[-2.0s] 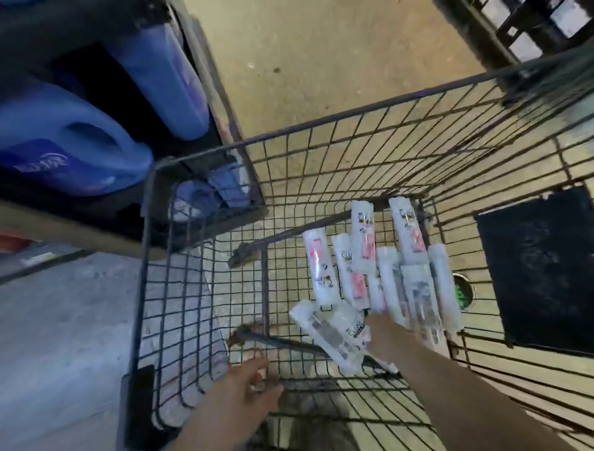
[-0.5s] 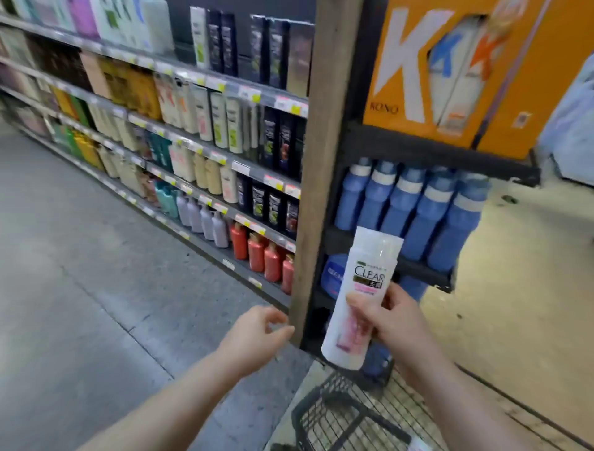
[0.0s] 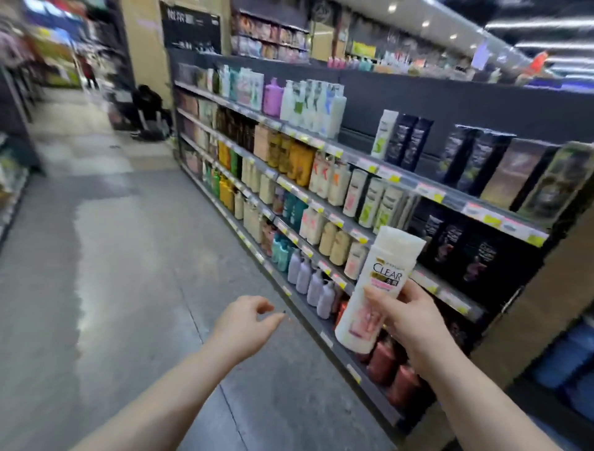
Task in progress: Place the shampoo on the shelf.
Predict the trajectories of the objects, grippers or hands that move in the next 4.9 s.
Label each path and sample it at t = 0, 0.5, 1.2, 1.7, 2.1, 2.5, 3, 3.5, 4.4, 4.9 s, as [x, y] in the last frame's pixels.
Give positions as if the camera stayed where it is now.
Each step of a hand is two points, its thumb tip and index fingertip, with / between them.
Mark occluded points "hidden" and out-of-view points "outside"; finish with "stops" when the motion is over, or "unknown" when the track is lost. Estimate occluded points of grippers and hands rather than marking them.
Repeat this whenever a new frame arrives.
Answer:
white and pink Clear shampoo bottle: [379, 290] [283, 193] [283, 135] [318, 112] [342, 111] [343, 119] [345, 121] [353, 122] [362, 123] [347, 111]
left hand: [280, 310]/[272, 310] [224, 230]/[220, 231] [260, 157]/[259, 160] [299, 136]/[302, 136] [324, 133]/[328, 130] [329, 139]/[333, 138] [328, 137]/[333, 138] [338, 137]/[342, 136] [339, 140]/[344, 138] [332, 135]/[337, 134]
right hand: [365, 291]/[368, 279] [279, 198]/[283, 191] [282, 137]/[287, 134] [320, 117]/[326, 115] [341, 114]/[348, 113] [341, 122]/[350, 121] [339, 134]/[347, 132] [348, 134]/[356, 133] [355, 135]/[370, 134] [340, 127]/[350, 124]

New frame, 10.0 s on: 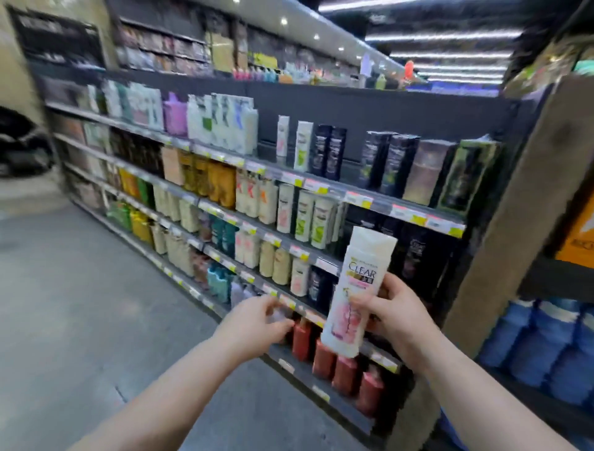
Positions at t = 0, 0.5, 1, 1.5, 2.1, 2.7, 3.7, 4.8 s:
white and pink Clear shampoo bottle: [358, 291] [231, 216] [213, 163] [242, 138] [276, 132] [287, 136] [288, 135] [260, 125]
left hand: [293, 319]/[282, 308] [186, 266]/[180, 269] [178, 189]/[175, 192] [223, 162]/[225, 158] [261, 155]/[266, 152] [262, 159]/[268, 157] [262, 159]/[267, 158] [256, 190]/[269, 188]
right hand: [350, 301]/[351, 280] [228, 223]/[231, 210] [210, 169]/[214, 159] [243, 143]/[248, 136] [278, 136]/[287, 129] [283, 150]/[295, 145] [286, 150]/[297, 145] [254, 189]/[274, 186]

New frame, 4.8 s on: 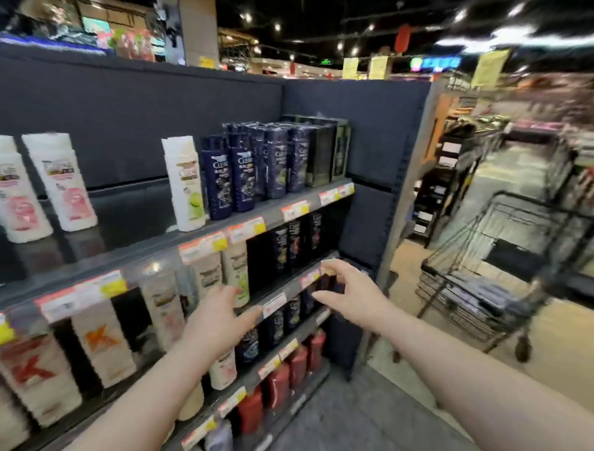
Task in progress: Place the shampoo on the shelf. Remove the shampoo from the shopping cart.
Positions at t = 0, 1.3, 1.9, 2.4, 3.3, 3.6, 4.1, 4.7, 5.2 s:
white and pink Clear shampoo bottle: hidden [503, 290] [503, 290] [503, 288] [488, 269] [490, 238] [484, 207] [482, 239] [434, 278]
left hand: [262, 301]/[243, 282] [528, 282]/[512, 278] [499, 265]/[485, 265] [488, 271]/[476, 271] [480, 267]/[472, 269] [484, 248]/[473, 250] [473, 237]/[465, 239] [483, 297]/[478, 307] [443, 378]/[431, 401]
right hand: [309, 290]/[317, 259] [588, 288]/[587, 280] [523, 267]/[520, 268] [506, 290]/[505, 291] [487, 266]/[484, 267] [490, 238]/[485, 236] [487, 208]/[476, 206] [477, 243]/[476, 236] [430, 283]/[417, 276]

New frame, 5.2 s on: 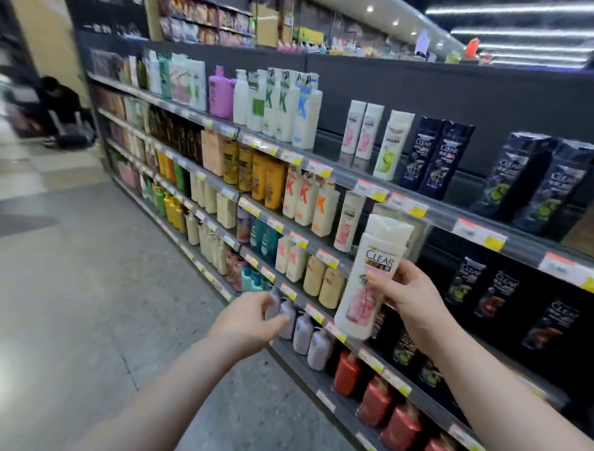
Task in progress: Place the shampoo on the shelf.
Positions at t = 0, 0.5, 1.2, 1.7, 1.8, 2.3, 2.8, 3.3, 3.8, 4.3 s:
white and pink Clear shampoo bottle: [372, 276] [329, 183] [347, 129] [365, 133] [365, 133] [383, 137] [383, 137] [383, 136] [367, 126] [367, 126]
left hand: [289, 310]/[275, 303] [288, 208]/[280, 204] [319, 151]/[320, 147] [328, 154]/[330, 152] [328, 154]/[330, 153] [328, 154]/[332, 152] [328, 155]/[332, 153] [328, 154]/[330, 153] [331, 149]/[334, 146] [346, 219]/[358, 219]
right hand: [364, 274]/[366, 259] [325, 184]/[329, 172] [345, 129]/[349, 118] [361, 131]/[370, 126] [358, 137]/[369, 129] [370, 149]/[385, 143] [370, 153]/[386, 143] [369, 150]/[391, 143] [343, 144]/[357, 137] [356, 229]/[382, 231]

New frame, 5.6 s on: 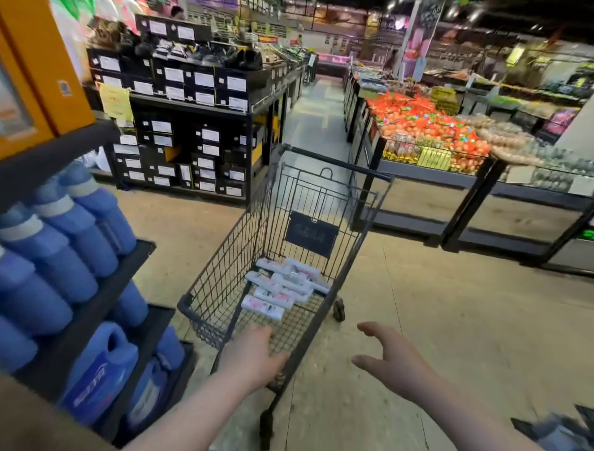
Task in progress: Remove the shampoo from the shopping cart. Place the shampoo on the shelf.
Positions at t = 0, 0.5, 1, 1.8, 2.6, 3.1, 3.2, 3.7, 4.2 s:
white and pink Clear shampoo bottle: [264, 282] [264, 282] [264, 282] [262, 281] [261, 237] [225, 197] [211, 201] outside hidden
left hand: [293, 345]/[276, 324] [262, 281]/[248, 270] [268, 274]/[251, 272] [254, 291]/[238, 292] [253, 260]/[235, 263] [217, 238]/[186, 241] [202, 249]/[170, 255] outside unknown
right hand: [349, 353]/[355, 319] [300, 264]/[297, 257] [281, 272]/[279, 271] [261, 288]/[266, 281] [261, 247]/[256, 240] [224, 211]/[218, 197] [212, 215]/[202, 201] outside unknown

